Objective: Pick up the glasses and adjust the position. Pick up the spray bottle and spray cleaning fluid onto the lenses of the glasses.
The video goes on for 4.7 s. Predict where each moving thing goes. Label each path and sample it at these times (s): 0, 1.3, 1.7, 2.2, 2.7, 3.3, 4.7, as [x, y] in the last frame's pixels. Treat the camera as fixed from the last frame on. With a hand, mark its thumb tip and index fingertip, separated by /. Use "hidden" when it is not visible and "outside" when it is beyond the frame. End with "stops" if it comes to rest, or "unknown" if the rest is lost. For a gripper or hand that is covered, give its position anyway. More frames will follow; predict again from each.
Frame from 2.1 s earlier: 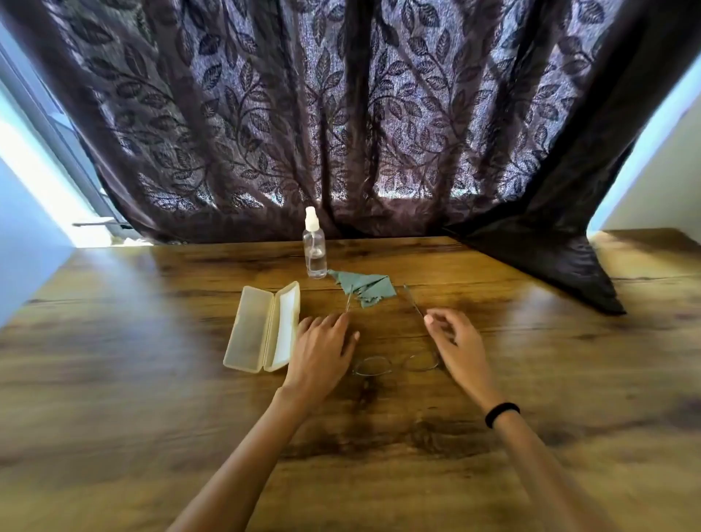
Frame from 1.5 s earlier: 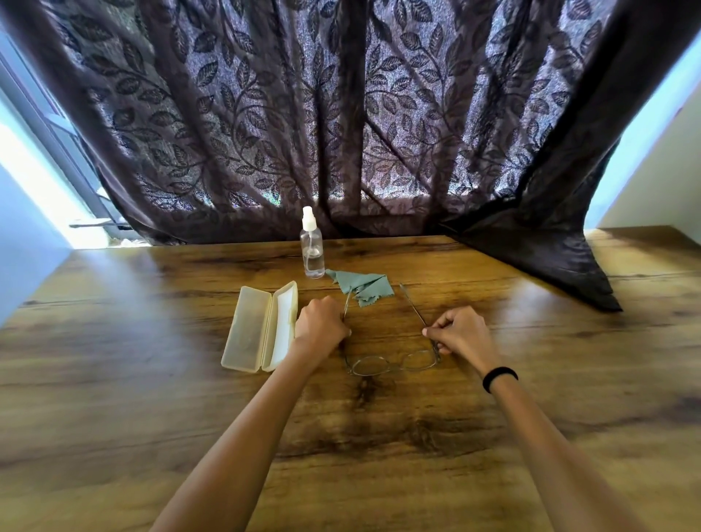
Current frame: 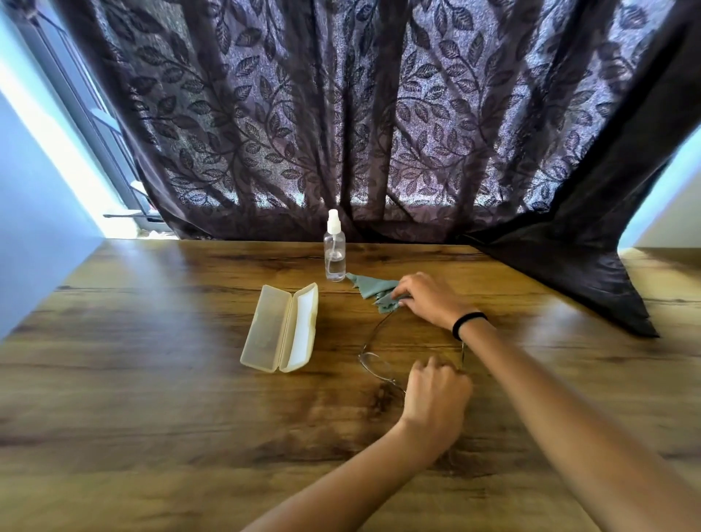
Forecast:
thin-framed glasses: [399, 383] [385, 335] [405, 344] [404, 359] stops
clear spray bottle with white nozzle: [334, 250] [334, 250] [334, 250] [334, 250] [334, 250] [336, 248] [503, 335]
left hand: [455, 387]/[450, 381] [343, 290]/[346, 290] [354, 310]/[354, 304] [358, 322]/[364, 312] [342, 275]/[337, 269] [332, 249]/[331, 241] [455, 317]/[462, 294]
right hand: [397, 301]/[390, 293] [436, 270]/[430, 265] [440, 293]/[436, 300] [434, 308]/[433, 314] [419, 258]/[421, 259] [341, 252]/[344, 235] [505, 332]/[525, 302]

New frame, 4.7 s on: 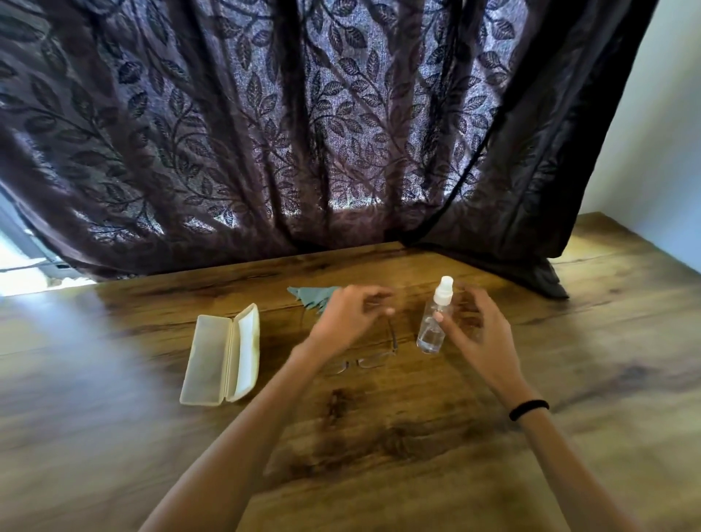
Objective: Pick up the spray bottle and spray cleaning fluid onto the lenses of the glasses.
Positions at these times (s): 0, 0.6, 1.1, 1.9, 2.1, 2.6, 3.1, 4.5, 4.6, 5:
thin-framed glasses: [353, 361] [353, 361] [355, 323] [336, 206] [337, 209] [335, 214] [338, 220] [302, 243] [302, 249] [303, 273]
clear spray bottle with white nozzle: [435, 319] [432, 320] [430, 316] [361, 256] [369, 250] [410, 239] [435, 291] [433, 314] stops
left hand: [392, 310]/[395, 288] [296, 367]/[312, 348] [303, 333]/[309, 321] [289, 227]/[286, 220] [289, 231]/[284, 222] [287, 236]/[283, 225] [290, 239]/[285, 231] [266, 260]/[270, 244] [257, 241]/[260, 229] [308, 246]/[307, 232]
right hand: [436, 316]/[450, 285] [420, 317]/[447, 268] [416, 305]/[445, 257] [334, 238]/[333, 186] [343, 226]/[343, 180] [387, 208]/[396, 166] [418, 272]/[439, 256] [385, 221]/[381, 215] [378, 220]/[374, 214] [360, 234]/[354, 231]

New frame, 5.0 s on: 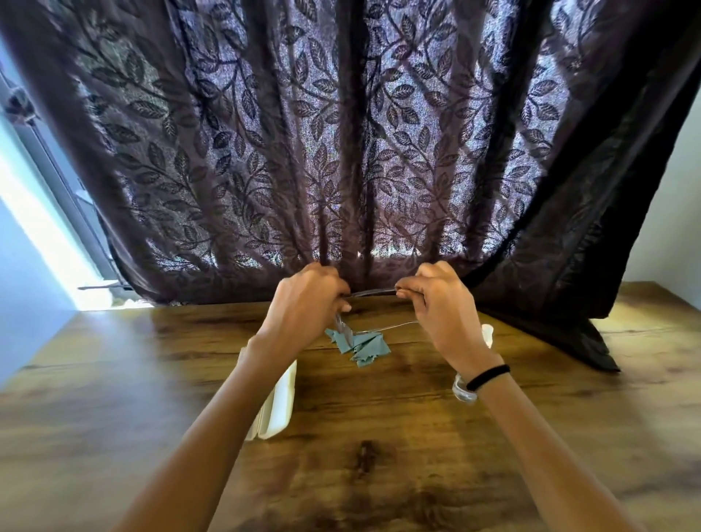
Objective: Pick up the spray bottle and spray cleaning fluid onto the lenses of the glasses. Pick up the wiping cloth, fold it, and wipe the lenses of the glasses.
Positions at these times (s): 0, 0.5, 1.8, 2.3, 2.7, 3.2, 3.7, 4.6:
thin-framed glasses: [345, 318] [338, 310] [367, 296] [368, 296] [366, 302] [368, 313] [335, 301] [363, 337]
clear spray bottle with white nozzle: [472, 370] [472, 370] [389, 340] [434, 338] [472, 358] [476, 366] [484, 360] [484, 360]
left hand: [353, 293]/[352, 280] [315, 298]/[308, 289] [328, 302]/[326, 293] [330, 303]/[327, 291] [327, 308]/[326, 297] [329, 317]/[328, 306] [295, 312]/[291, 298] [315, 341]/[321, 331]
right hand: [403, 286]/[396, 283] [459, 287]/[462, 267] [358, 321]/[365, 281] [407, 313]/[423, 279] [456, 334]/[484, 312] [455, 351]/[483, 334] [416, 319]/[418, 315] [420, 322]/[405, 324]

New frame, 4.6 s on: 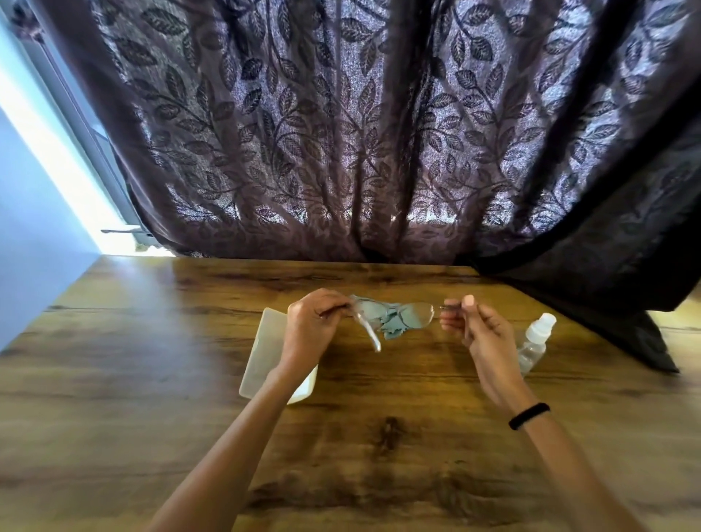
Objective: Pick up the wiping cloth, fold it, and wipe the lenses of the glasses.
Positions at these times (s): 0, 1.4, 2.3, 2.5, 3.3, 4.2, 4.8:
thin-framed glasses: [394, 310] [403, 340] stops
green wiping cloth: [391, 318] [393, 315] [395, 297] [395, 296] [388, 285] [383, 277] [386, 287]
left hand: [343, 310]/[350, 300] [372, 305]/[375, 301] [372, 283]/[373, 286] [370, 277]/[372, 282] [379, 257]/[380, 268] [379, 259]/[381, 262] [373, 257]/[377, 273]
right hand: [464, 302]/[446, 302] [397, 293]/[396, 290] [413, 288]/[411, 284] [409, 287]/[410, 281] [408, 266]/[402, 267] [409, 270]/[408, 266] [392, 280]/[399, 278]

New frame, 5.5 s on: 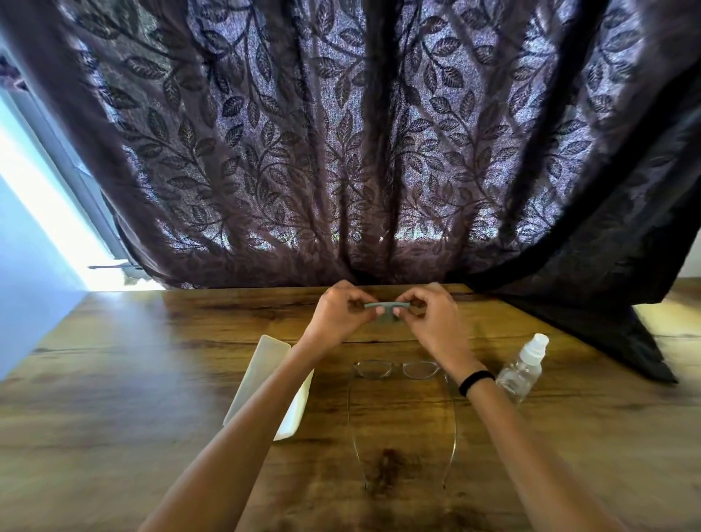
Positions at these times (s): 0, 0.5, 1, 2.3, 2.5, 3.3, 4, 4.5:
thin-framed glasses: [398, 365] [398, 365] [398, 365] [374, 304] [381, 299] [393, 285] [395, 280] [398, 275]
green wiping cloth: [387, 309] [392, 313] [415, 327] [464, 348] [427, 364] [387, 294] [391, 294] [377, 292]
left hand: [381, 308]/[377, 300] [389, 302]/[391, 303] [350, 356]/[355, 339] [339, 330]/[336, 325] [336, 315]/[334, 313] [348, 306]/[353, 305] [340, 300]/[350, 299] [340, 297]/[354, 294]
right hand: [394, 306]/[398, 301] [400, 319]/[388, 319] [420, 318]/[419, 319] [472, 343]/[455, 317] [430, 361]/[420, 336] [382, 304]/[381, 291] [401, 313]/[389, 291] [369, 314]/[362, 285]

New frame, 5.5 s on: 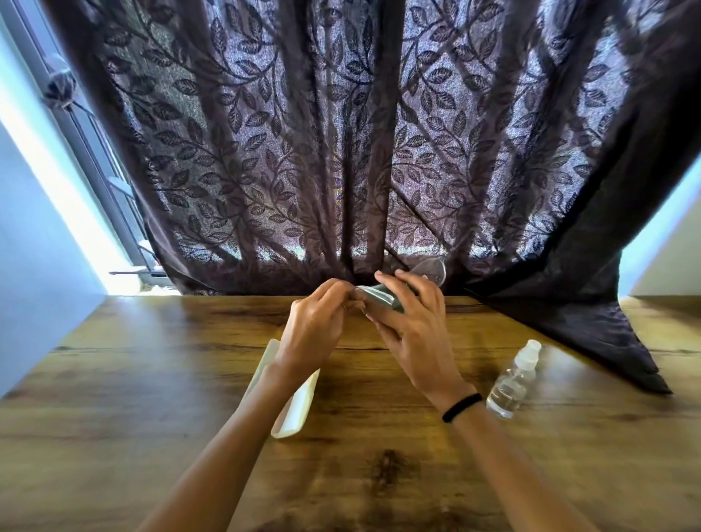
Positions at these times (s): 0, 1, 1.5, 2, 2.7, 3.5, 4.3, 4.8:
thin-framed glasses: [401, 282] [400, 287] [398, 283] [396, 279] [392, 287] [393, 291] [367, 274] [381, 307]
green wiping cloth: [383, 297] [432, 282] [422, 276] [425, 271] [406, 279] [409, 288] [428, 307] [422, 391]
left hand: [339, 297]/[351, 293] [340, 303]/[354, 298] [341, 298]/[350, 299] [344, 297]/[352, 301] [334, 298]/[348, 295] [334, 297]/[345, 290] [338, 303]/[341, 296] [323, 310]/[333, 302]
right hand: [370, 315]/[360, 298] [425, 289]/[428, 276] [414, 296]/[412, 268] [415, 291]/[417, 254] [414, 303]/[422, 257] [414, 307]/[429, 260] [426, 308]/[436, 279] [423, 370]/[414, 365]

